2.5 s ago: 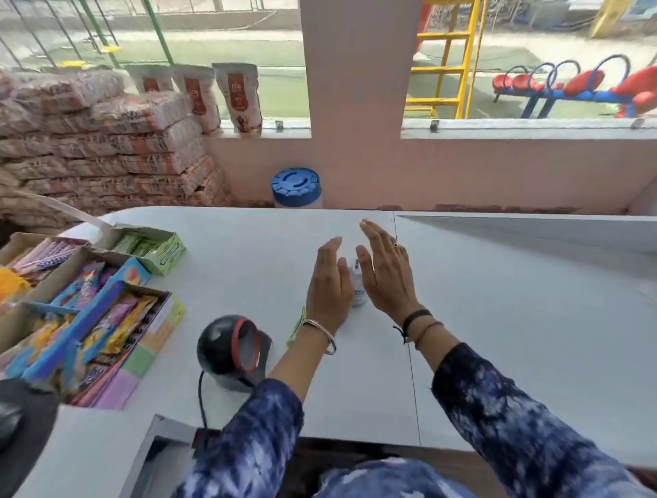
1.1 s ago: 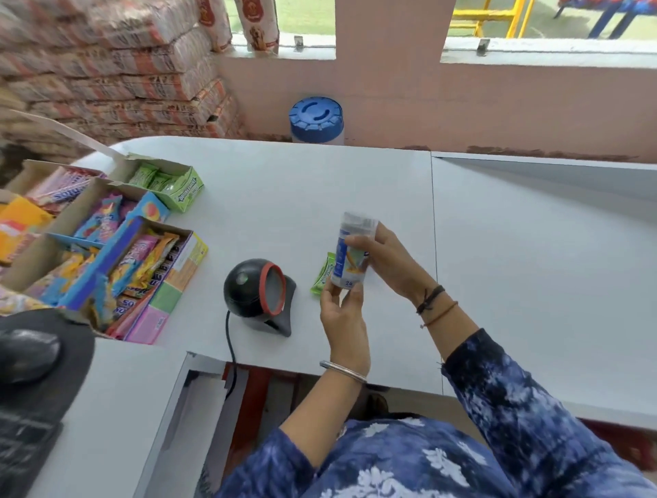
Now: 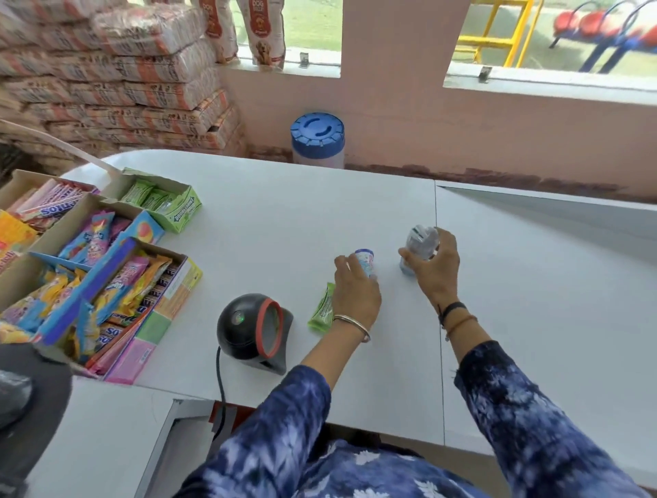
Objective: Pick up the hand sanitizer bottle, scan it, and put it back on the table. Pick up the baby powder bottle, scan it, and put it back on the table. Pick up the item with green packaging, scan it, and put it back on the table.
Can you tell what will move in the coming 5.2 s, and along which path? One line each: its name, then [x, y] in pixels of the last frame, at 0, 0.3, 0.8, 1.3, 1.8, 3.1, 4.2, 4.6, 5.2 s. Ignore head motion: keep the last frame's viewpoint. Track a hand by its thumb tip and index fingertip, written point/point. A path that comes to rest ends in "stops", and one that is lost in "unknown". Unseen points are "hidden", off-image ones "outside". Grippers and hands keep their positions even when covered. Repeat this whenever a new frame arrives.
blue-capped baby powder bottle: [363, 263] [365, 285] [377, 281] [350, 283] [317, 292] [404, 282] stops
small green packet: [323, 309] [323, 309] [323, 309] [323, 309] [323, 309] [365, 325] [355, 329] [416, 325] [412, 319]
left hand: [371, 280]/[354, 257] [355, 269]/[369, 253] [365, 282]/[387, 292] [351, 308]/[340, 294] [315, 317]/[320, 302] [353, 320]/[351, 315] [344, 328]/[323, 303] [392, 344]/[414, 327] [293, 436]/[300, 412]
right hand: [402, 250]/[429, 231] [406, 254]/[436, 240] [398, 267]/[386, 265] [361, 269]/[353, 254] [308, 289]/[314, 264] [370, 313]/[365, 312] [373, 335]/[364, 321] [434, 334]/[426, 325] [359, 417]/[346, 398]

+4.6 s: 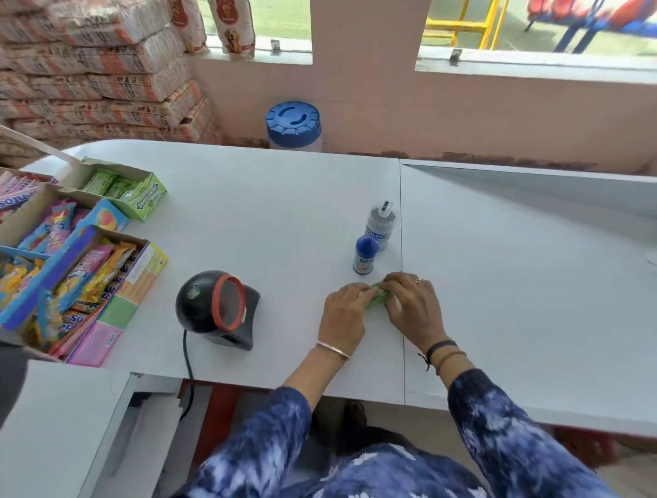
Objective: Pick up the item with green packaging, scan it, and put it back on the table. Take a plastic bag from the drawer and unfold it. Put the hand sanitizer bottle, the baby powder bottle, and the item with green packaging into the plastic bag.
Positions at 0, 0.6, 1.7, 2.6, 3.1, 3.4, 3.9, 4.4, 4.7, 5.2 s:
white plastic bag: [144, 447] [144, 447] [191, 452] [330, 317] [315, 71] [329, 166] [329, 183] [342, 147] [350, 163] [368, 176]
left hand: [354, 313]/[375, 296] [252, 401]/[259, 378] outside [262, 271]/[251, 240] [304, 74]/[286, 86] [324, 153]/[324, 156] [304, 176]/[302, 171] [271, 160]/[268, 162] [314, 141]/[314, 138] [326, 150]/[329, 151]
right hand: [395, 302]/[387, 294] [318, 380]/[304, 363] outside [340, 291]/[338, 300] [367, 32]/[360, 37] [336, 160]/[338, 160] [322, 175]/[326, 175] [412, 84]/[403, 77] [383, 96]/[377, 97] [387, 177]/[396, 146]

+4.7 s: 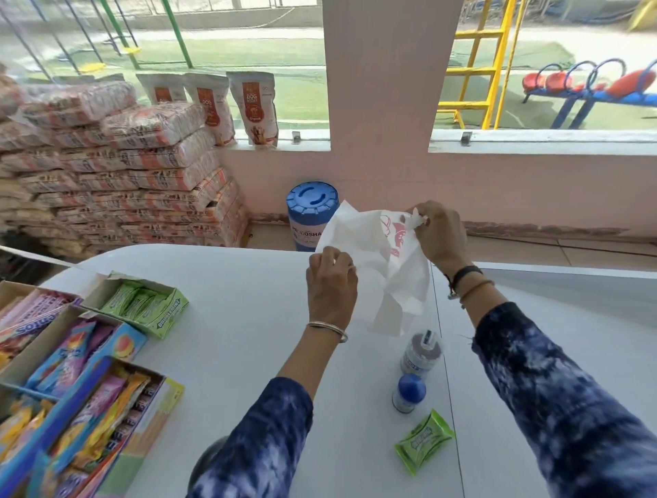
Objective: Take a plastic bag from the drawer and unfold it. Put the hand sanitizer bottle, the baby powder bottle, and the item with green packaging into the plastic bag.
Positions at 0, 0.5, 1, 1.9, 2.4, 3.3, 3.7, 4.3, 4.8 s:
clear hand sanitizer bottle: [421, 353] [421, 353] [423, 352] [394, 286] [394, 287] [394, 287] [394, 287] [394, 287] hidden
blue-capped baby powder bottle: [409, 393] [409, 393] [409, 393] [409, 393] [379, 298] [359, 299] [359, 299] [359, 299] hidden
small green packet: [424, 440] [424, 440] [424, 440] [424, 440] [424, 440] [418, 449] [383, 311] hidden hidden
white plastic bag: [378, 262] [400, 273] [413, 276] [372, 293] [371, 297] [387, 308] [378, 302] [378, 305] [381, 247]
left hand: [347, 269]/[347, 266] [361, 281]/[364, 283] [375, 276]/[379, 280] [349, 287]/[350, 295] [344, 288]/[346, 296] [347, 306]/[348, 313] [345, 302]/[351, 314] [335, 297]/[344, 308] [349, 120]/[350, 134]
right hand: [417, 219]/[411, 220] [424, 293]/[430, 258] [416, 361]/[424, 334] [393, 296]/[410, 281] [383, 303]/[386, 279] [424, 452]/[418, 425] [382, 309]/[391, 305] [417, 296]/[428, 302] [430, 121]/[428, 130]

